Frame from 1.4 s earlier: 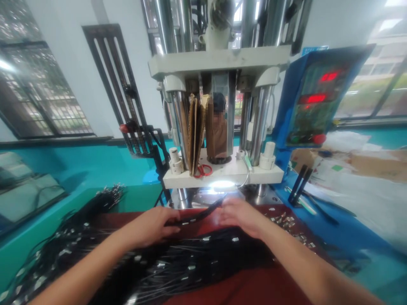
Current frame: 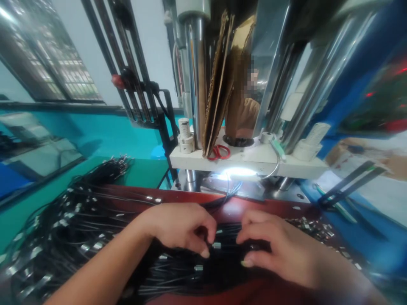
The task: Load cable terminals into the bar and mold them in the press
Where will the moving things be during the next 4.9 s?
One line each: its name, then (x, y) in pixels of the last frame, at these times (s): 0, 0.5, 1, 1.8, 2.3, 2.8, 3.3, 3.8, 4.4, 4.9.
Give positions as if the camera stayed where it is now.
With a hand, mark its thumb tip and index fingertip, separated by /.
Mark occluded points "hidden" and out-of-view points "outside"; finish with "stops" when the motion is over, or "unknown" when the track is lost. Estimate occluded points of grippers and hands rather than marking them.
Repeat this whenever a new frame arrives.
bunch of black cables with metal terminals: hidden (225, 242) (226, 236) (227, 227) (226, 227) (225, 225) (226, 227) (222, 199) (291, 260) (274, 240)
left hand: (210, 260)/(212, 247) (211, 274)/(206, 258) (205, 262)/(209, 244) (211, 233)/(209, 231) (212, 240)/(212, 238) (211, 241)/(206, 236) (204, 262)/(205, 243) (194, 213)/(192, 211) outside/(294, 285) (297, 288)/(291, 253)
right hand: (250, 262)/(240, 246) (248, 259)/(243, 251) (254, 267)/(249, 251) (251, 240)/(250, 246) (247, 233)/(251, 243) (249, 225)/(249, 230) (250, 228)/(249, 235) (271, 215)/(260, 199) (354, 223)/(319, 213) (341, 228)/(308, 187)

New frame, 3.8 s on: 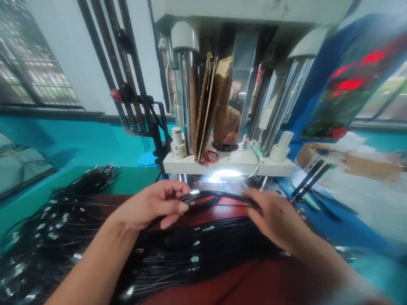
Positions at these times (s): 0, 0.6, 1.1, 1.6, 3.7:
bunch of black cables with metal terminals: (213, 196) (267, 236) (251, 216) (250, 213) (233, 217)
left hand: (191, 207)/(188, 206) (280, 284)/(269, 252) (266, 245)/(264, 226) (241, 239)/(238, 236) (237, 275)/(245, 261)
right hand: (253, 206)/(244, 194) (309, 204)/(286, 199) (288, 199)/(272, 177) (254, 190)/(244, 194) unknown

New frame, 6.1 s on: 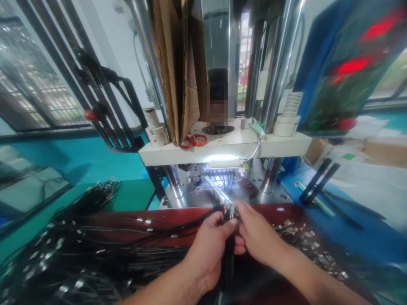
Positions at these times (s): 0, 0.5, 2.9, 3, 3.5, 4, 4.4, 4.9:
bunch of black cables with metal terminals: (228, 246) (226, 240) (231, 239) (232, 237) (225, 237) (228, 239) (227, 239) (230, 245)
long metal terminal bar: (226, 200) (231, 187) (237, 196) (241, 197) (239, 198) (237, 198) (236, 198) (234, 200)
left hand: (241, 222)/(242, 221) (236, 221)/(234, 212) (248, 218)/(246, 221) (245, 212)/(245, 217) (241, 210)/(239, 217) (243, 209)/(244, 218) (242, 210)/(242, 221) (243, 213)/(243, 221)
right hand: (243, 223)/(233, 217) (235, 197)/(234, 201) (248, 199)/(241, 194) (250, 198)/(243, 193) (249, 199)/(241, 194) (247, 201)/(240, 196) (246, 202)/(239, 196) (244, 204)/(237, 199)

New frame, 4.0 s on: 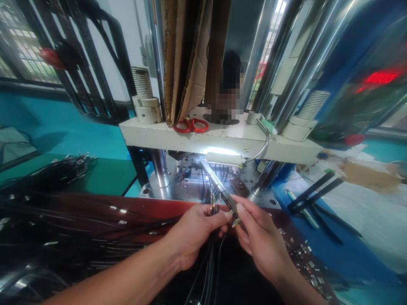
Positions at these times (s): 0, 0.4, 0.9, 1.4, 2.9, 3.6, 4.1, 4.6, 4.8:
bunch of black cables with metal terminals: (212, 246) (212, 245) (213, 252) (205, 256) (208, 303) (208, 304) outside outside (204, 304)
long metal terminal bar: (228, 199) (227, 199) (224, 201) (234, 212) (235, 242) (236, 244) (234, 247) (230, 248) (233, 246)
left hand: (235, 214)/(234, 223) (233, 214)/(231, 226) (234, 217)/(231, 226) (217, 204)/(220, 207) (242, 265)/(234, 267) (239, 258)/(231, 259) (241, 271)/(234, 273) (240, 268)/(231, 267) (229, 248)/(223, 249)
right hand: (240, 205)/(230, 196) (238, 205)/(230, 196) (236, 208)/(227, 199) (247, 224)/(237, 214) (252, 262)/(242, 244) (259, 268)/(245, 250) (255, 276)/(243, 252) (251, 273)/(240, 249) (256, 268)/(244, 249)

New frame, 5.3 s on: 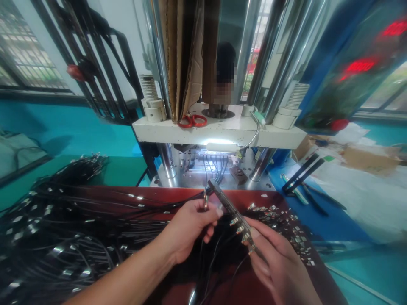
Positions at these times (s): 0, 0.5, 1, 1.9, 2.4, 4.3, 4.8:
bunch of black cables with metal terminals: (209, 250) (211, 252) (211, 252) (213, 251) (212, 252) (223, 247) (218, 240)
long metal terminal bar: (233, 215) (231, 216) (231, 216) (230, 218) (228, 219) (242, 219) (235, 214)
bunch of black cables with connector ends: (202, 194) (202, 194) (202, 194) (202, 194) (202, 194) (210, 186) (205, 189)
left hand: (223, 209)/(216, 214) (229, 219)/(222, 219) (226, 216)/(220, 217) (224, 210)/(217, 212) (223, 212)/(216, 215) (211, 193)/(206, 189) (202, 199)/(205, 195)

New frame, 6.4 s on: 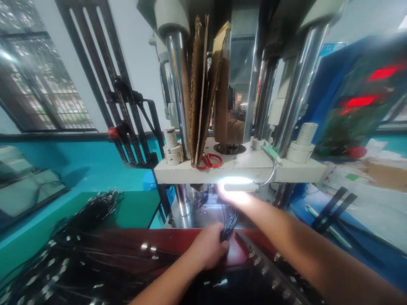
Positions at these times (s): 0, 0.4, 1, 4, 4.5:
bunch of black cables with connector ends: (227, 229) (226, 228) (226, 229) (143, 214) (150, 216)
left hand: (226, 244)/(226, 240) (226, 245)/(225, 240) (227, 242)/(226, 238) (135, 187)/(140, 189) (144, 207)/(135, 218)

